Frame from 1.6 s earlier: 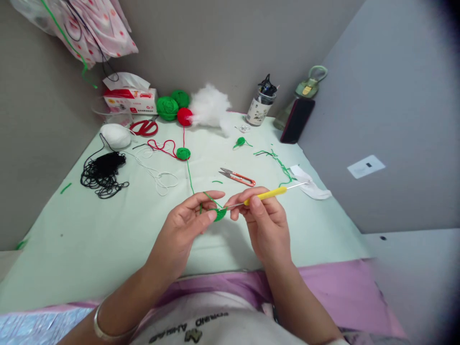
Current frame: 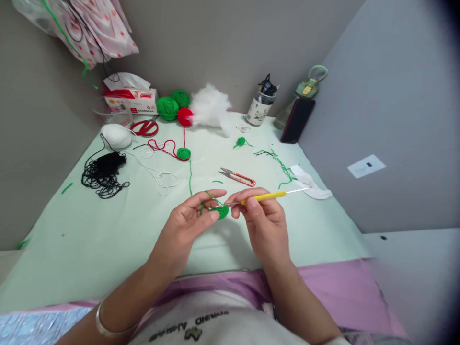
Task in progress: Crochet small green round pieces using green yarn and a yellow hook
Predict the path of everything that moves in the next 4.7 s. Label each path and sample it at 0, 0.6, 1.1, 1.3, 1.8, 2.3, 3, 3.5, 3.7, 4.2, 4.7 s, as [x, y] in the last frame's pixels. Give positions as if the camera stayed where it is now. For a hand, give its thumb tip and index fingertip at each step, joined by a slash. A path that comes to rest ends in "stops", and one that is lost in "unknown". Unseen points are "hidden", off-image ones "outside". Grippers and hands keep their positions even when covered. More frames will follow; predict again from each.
yellow-handled crochet hook: [263, 197] [252, 251] [250, 240] [271, 220] [262, 195] [238, 255] [256, 232] [263, 196] [267, 197] [277, 219] [243, 248]
small green round crochet piece: [221, 212] [218, 221] [212, 208] [215, 210] [219, 212] [219, 208] [218, 214] [221, 211] [218, 212] [216, 209] [216, 221]
right hand: [246, 198]/[235, 201] [231, 222]/[216, 214] [227, 216]/[214, 211] [239, 211]/[229, 205] [249, 195]/[239, 203] [226, 222]/[212, 216] [232, 214]/[219, 207] [246, 198]/[236, 202] [251, 197]/[238, 204] [245, 211]/[233, 208] [228, 219]/[213, 212]

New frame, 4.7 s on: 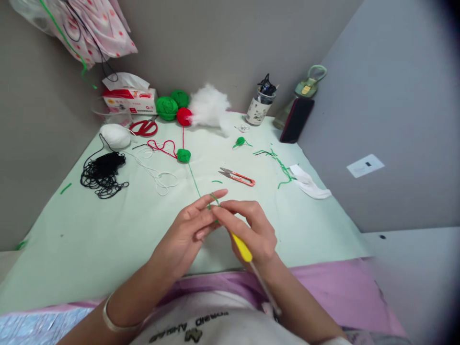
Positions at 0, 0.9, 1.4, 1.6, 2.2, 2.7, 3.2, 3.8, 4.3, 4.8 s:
yellow-handled crochet hook: [243, 249] [262, 235] [265, 212] [243, 248] [260, 196] [239, 254] [262, 226] [263, 200] [260, 241] [266, 212]
small green round crochet piece: [216, 221] [213, 211] [221, 213] [221, 213] [220, 214] [218, 208] [221, 211] [223, 213] [213, 210] [221, 213]
left hand: [221, 205]/[225, 192] [219, 210]/[216, 190] [225, 211]/[225, 191] [222, 207]/[220, 187] [220, 211]/[223, 196] [222, 208]/[217, 185] [226, 208]/[223, 186] [223, 209]/[226, 195] [220, 209]/[215, 187] [225, 211]/[224, 190]
right hand: [227, 220]/[213, 213] [232, 220]/[217, 214] [238, 207]/[226, 206] [225, 219]/[212, 212] [244, 196]/[234, 200] [225, 223]/[210, 218] [231, 213]/[219, 206] [242, 199]/[231, 202] [230, 223]/[216, 216] [237, 207]/[226, 207]

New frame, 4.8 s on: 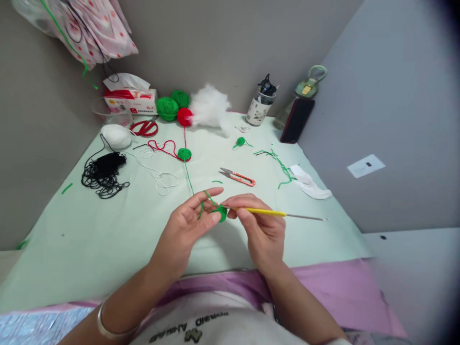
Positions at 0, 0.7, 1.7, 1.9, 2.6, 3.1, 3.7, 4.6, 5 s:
yellow-handled crochet hook: [266, 212] [265, 203] [263, 198] [263, 195] [276, 211] [250, 247] [261, 196] [266, 216] [271, 206]
left hand: [225, 210]/[224, 190] [223, 208]/[228, 195] [222, 209]/[227, 194] [221, 211]/[222, 193] [216, 205]/[221, 188] [222, 205]/[227, 193] [219, 209]/[222, 194] [225, 208]/[224, 189] [218, 207]/[221, 191]
right hand: [237, 207]/[226, 206] [243, 202]/[234, 201] [249, 196]/[237, 202] [251, 192]/[241, 202] [249, 208]/[236, 205] [229, 220]/[216, 213] [247, 196]/[237, 203] [234, 211]/[223, 207] [246, 205]/[236, 204]

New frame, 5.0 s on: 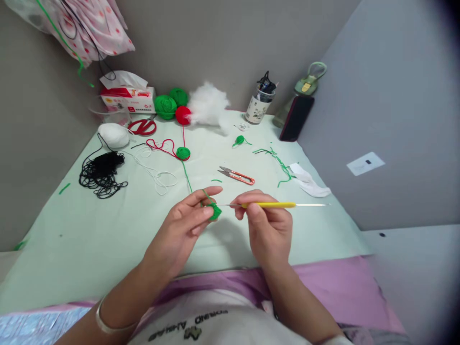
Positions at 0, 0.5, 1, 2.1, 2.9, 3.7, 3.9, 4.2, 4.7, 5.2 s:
yellow-handled crochet hook: [270, 205] [264, 198] [277, 211] [263, 196] [265, 211] [261, 195] [267, 199] [271, 208] [281, 220] [251, 248]
right hand: [245, 204]/[235, 204] [248, 198]/[235, 204] [248, 207]/[236, 204] [248, 195]/[236, 202] [236, 205]/[225, 205] [248, 196]/[237, 201] [251, 200]/[236, 203] [247, 206]/[233, 208] [246, 210]/[235, 204] [231, 220]/[216, 212]

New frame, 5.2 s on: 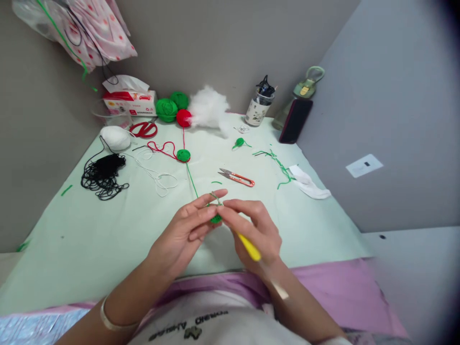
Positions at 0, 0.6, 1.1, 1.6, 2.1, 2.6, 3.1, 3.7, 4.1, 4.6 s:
yellow-handled crochet hook: [250, 248] [262, 197] [273, 228] [240, 248] [263, 206] [260, 201] [269, 198] [276, 214] [260, 234] [239, 254]
small green round crochet piece: [216, 218] [216, 213] [215, 212] [215, 219] [221, 213] [224, 214] [218, 213] [214, 213] [218, 216] [218, 208]
left hand: [220, 202]/[224, 191] [218, 209]/[220, 194] [219, 204]/[223, 190] [220, 203]/[223, 189] [225, 208]/[225, 186] [229, 211]/[229, 191] [220, 209]/[221, 193] [217, 212]/[217, 199] [220, 207]/[221, 190] [223, 206]/[221, 188]
right hand: [231, 221]/[217, 213] [248, 196]/[234, 201] [239, 215]/[227, 208] [226, 222]/[212, 213] [237, 205]/[228, 204] [242, 201]/[233, 203] [254, 199]/[240, 204] [249, 212]/[235, 208] [236, 222]/[224, 213] [226, 225]/[214, 215]

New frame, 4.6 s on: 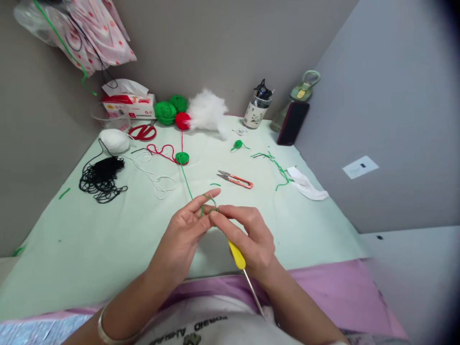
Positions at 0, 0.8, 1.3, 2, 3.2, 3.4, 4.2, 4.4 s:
yellow-handled crochet hook: [237, 256] [264, 202] [275, 230] [274, 206] [276, 218] [263, 215] [260, 202] [262, 200]
right hand: [224, 227]/[212, 217] [252, 202]/[238, 208] [242, 218]/[228, 212] [249, 203]/[240, 203] [247, 212]/[234, 209] [237, 211]/[224, 210] [245, 202]/[233, 204] [249, 201]/[236, 206]

